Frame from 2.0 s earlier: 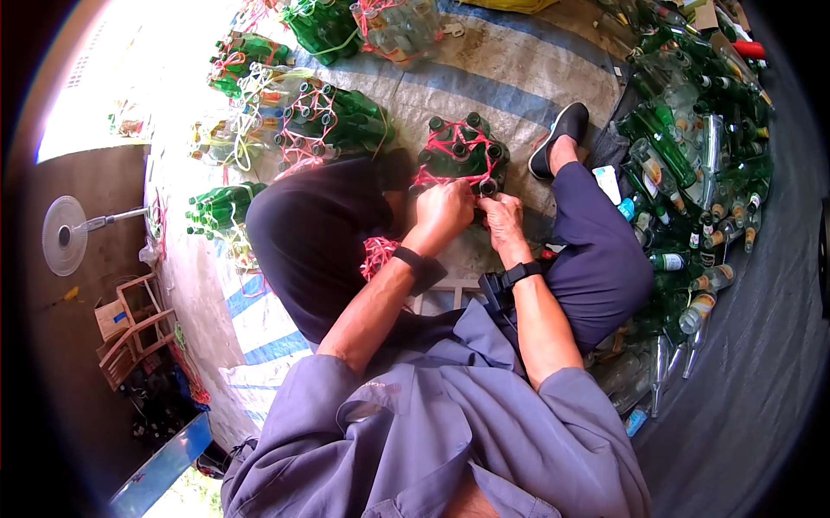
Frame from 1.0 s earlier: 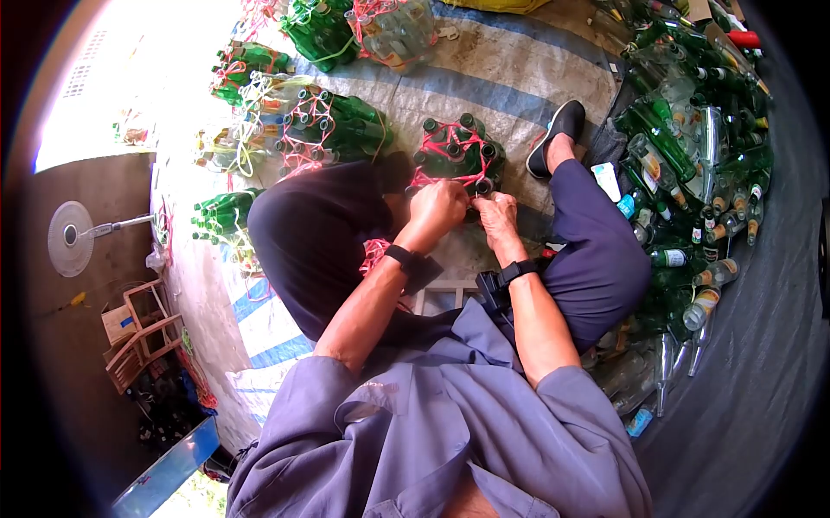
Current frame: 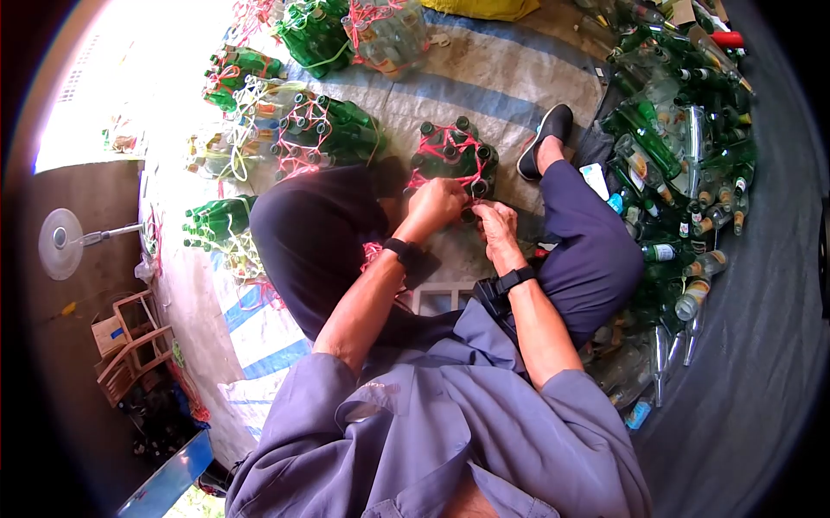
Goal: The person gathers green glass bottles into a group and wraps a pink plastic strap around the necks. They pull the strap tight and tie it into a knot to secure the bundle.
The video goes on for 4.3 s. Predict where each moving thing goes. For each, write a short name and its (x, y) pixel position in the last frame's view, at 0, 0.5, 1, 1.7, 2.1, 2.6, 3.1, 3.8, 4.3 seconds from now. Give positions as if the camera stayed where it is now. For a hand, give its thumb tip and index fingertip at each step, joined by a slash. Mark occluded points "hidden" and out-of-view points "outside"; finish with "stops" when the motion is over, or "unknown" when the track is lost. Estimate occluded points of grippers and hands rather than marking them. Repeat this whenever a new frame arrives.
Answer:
bundle of green glass bottles: (453, 159) (452, 160) (451, 161) (449, 167) (446, 171) (435, 172) (435, 171) (444, 177) (440, 176)
pink plastic strap: (468, 192) (470, 193) (470, 192) (464, 216) (465, 216) (455, 215) (447, 219) stops
left hand: (464, 193)/(462, 196) (461, 192)/(454, 197) (469, 198)/(463, 207) (446, 200)/(439, 210) (438, 211)/(433, 235) (420, 213)/(419, 229) (411, 207)/(403, 220) (404, 198)/(393, 215) (441, 220)/(437, 218)
right hand: (474, 204)/(473, 204) (478, 210)/(477, 213) (481, 196)/(477, 210) (476, 199)/(480, 212) (470, 197)/(473, 209) (459, 207)/(465, 218) (450, 220)/(453, 234) (454, 209)/(457, 219) (444, 209)/(446, 222)

